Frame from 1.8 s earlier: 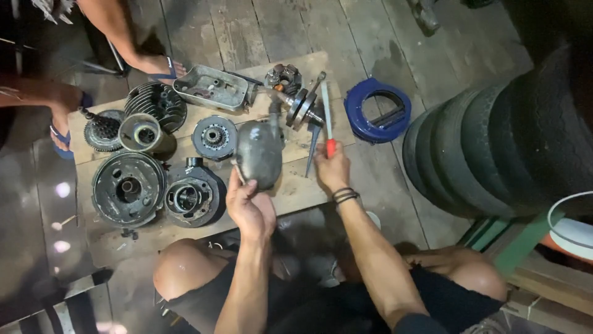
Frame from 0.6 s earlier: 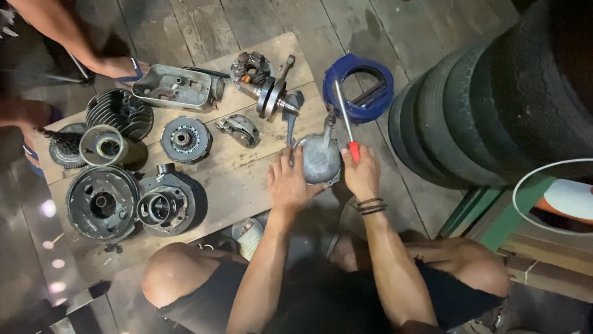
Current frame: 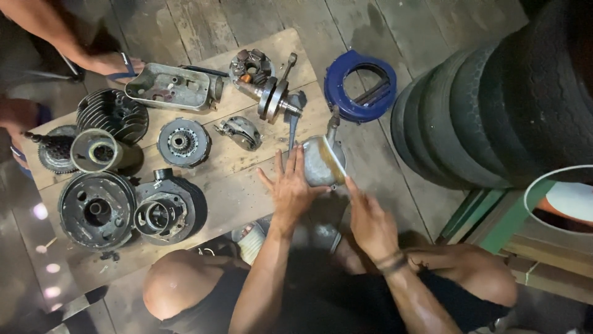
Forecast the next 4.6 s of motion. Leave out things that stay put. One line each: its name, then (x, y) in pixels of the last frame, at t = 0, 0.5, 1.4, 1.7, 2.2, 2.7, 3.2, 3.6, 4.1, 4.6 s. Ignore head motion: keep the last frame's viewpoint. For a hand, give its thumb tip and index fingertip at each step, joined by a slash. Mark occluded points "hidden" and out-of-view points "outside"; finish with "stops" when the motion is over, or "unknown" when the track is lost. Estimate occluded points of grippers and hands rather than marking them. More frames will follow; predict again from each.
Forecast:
wire brush with red handle: (343, 173) (335, 160) (331, 151) (347, 179) (342, 172) (344, 173) (342, 182) (344, 187) stops
right hand: (355, 204)/(358, 178) (349, 191)/(339, 169) (342, 189)/(341, 166) (357, 213)/(355, 187) (351, 205)/(350, 184) (357, 208)/(351, 183) (354, 216)/(349, 189) (355, 218)/(349, 189) (359, 220)/(354, 193) (353, 223)/(347, 191)

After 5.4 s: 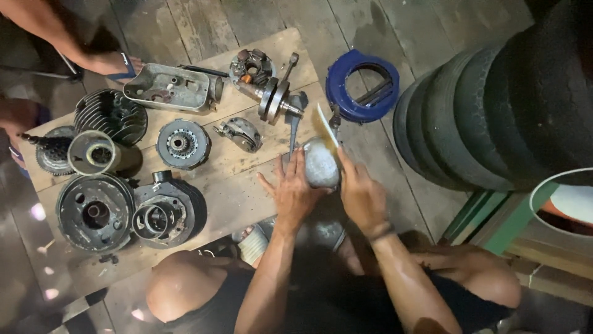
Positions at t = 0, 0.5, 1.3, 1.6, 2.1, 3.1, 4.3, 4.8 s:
wire brush with red handle: (334, 139) (338, 138) (350, 177) (354, 185) (354, 183) (356, 163) (383, 137) (394, 162)
left hand: (328, 194)/(300, 151) (331, 194)/(296, 150) (329, 194)/(300, 151) (331, 196)/(300, 152) (329, 194)/(301, 150) (330, 193)/(301, 151) (335, 163)/(308, 139) (345, 119)/(333, 121)
right hand: (350, 178)/(343, 154) (349, 177)/(347, 152) (355, 212)/(356, 188) (357, 219)/(360, 192) (354, 210)/(358, 185) (359, 183)/(362, 164) (376, 161)/(385, 140) (391, 199)/(402, 172)

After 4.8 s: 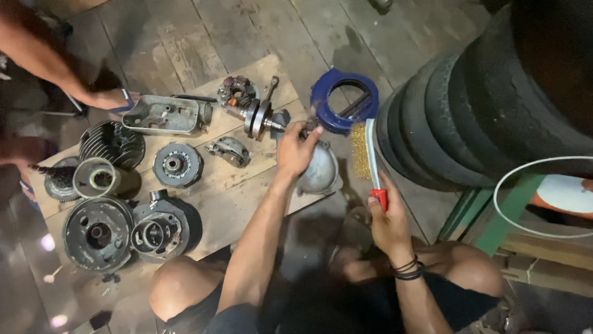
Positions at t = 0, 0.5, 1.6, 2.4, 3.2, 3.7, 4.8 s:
round gray metal engine cover with lever: (316, 168) (307, 157) (297, 161) (299, 161) (297, 157) (287, 160) (292, 158)
wire brush with red handle: (371, 164) (349, 193) (340, 183) (333, 165) (320, 163) (325, 169) (326, 157)
left hand: (323, 128)/(314, 132) (287, 133)/(291, 131) (261, 138)/(274, 135) (265, 141)/(275, 138) (255, 142)/(263, 140) (250, 145)/(259, 144) (254, 147)/(250, 147)
right hand: (371, 198)/(380, 173) (354, 222)/(362, 206) (352, 187)/(353, 193) (347, 173)/(351, 176) (335, 174)/(342, 176) (335, 177)/(333, 187) (336, 175)/(332, 186)

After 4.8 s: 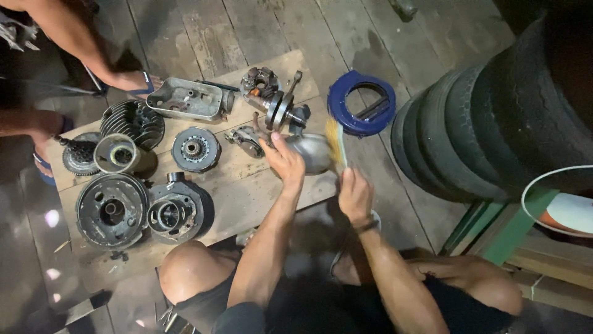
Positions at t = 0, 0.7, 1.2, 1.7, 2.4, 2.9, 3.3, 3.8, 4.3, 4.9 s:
wire brush with red handle: (342, 156) (337, 184) (340, 144) (335, 141) (335, 143) (335, 150) (332, 164) (325, 193) (327, 154) (334, 182)
left hand: (274, 139)/(268, 139) (280, 126)/(260, 135) (290, 129)/(277, 129) (285, 126)/(263, 132) (290, 134)/(283, 130) (292, 132)/(290, 142) (291, 129)/(287, 135) (284, 131)/(280, 129) (294, 133)/(290, 138) (292, 129)/(282, 127)
right hand: (351, 174)/(345, 185) (341, 195)/(339, 198) (346, 169)/(337, 181) (337, 163)/(333, 170) (336, 170)/(333, 175) (338, 172)/(330, 180) (336, 178)/(330, 182) (329, 206)/(329, 201) (330, 181)/(329, 181) (339, 195)/(339, 195)

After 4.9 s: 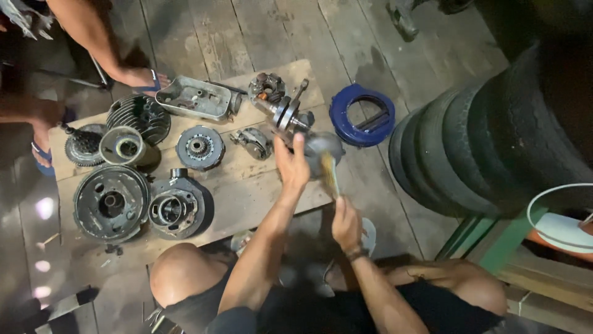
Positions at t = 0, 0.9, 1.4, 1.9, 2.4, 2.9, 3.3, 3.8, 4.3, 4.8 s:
round gray metal engine cover with lever: (321, 152) (321, 136) (317, 134) (326, 135) (322, 157) (327, 151) (329, 154) (323, 151) (321, 159) (315, 173)
wire brush with red handle: (335, 186) (372, 168) (361, 156) (332, 168) (369, 149) (385, 141) (386, 163) (372, 157) (380, 150) (378, 163)
left hand: (299, 130)/(289, 128) (284, 119)/(289, 121) (284, 127)/(285, 116) (286, 130)/(286, 116) (309, 119)/(306, 131) (316, 127)/(313, 119) (320, 134)/(317, 119) (299, 143)/(310, 133) (305, 154)/(302, 140) (309, 151)/(301, 152)
right hand: (339, 199)/(339, 199) (367, 192)/(372, 187) (359, 183)/(369, 163) (349, 187)/(350, 165) (368, 175)/(378, 157) (382, 170)/(389, 164) (398, 176)/(405, 167) (388, 165)/(400, 175) (400, 161)/(407, 165) (394, 167)/(399, 167)

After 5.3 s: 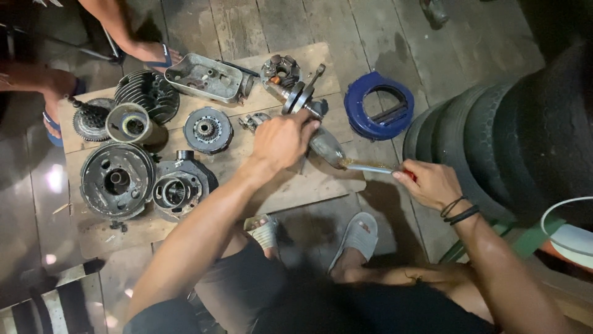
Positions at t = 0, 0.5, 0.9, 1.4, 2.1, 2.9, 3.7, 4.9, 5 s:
wire brush with red handle: (378, 170) (375, 169) (380, 168) (361, 169) (366, 170) (376, 177) (374, 175) (377, 176) (390, 174)
right hand: (395, 173)/(402, 173) (388, 172)/(395, 177) (390, 174)/(401, 175) (377, 175)/(386, 176) (378, 175)/(388, 179) (390, 182)/(401, 182) (387, 181)/(395, 184) (392, 181)/(400, 181) (407, 183)/(417, 183)

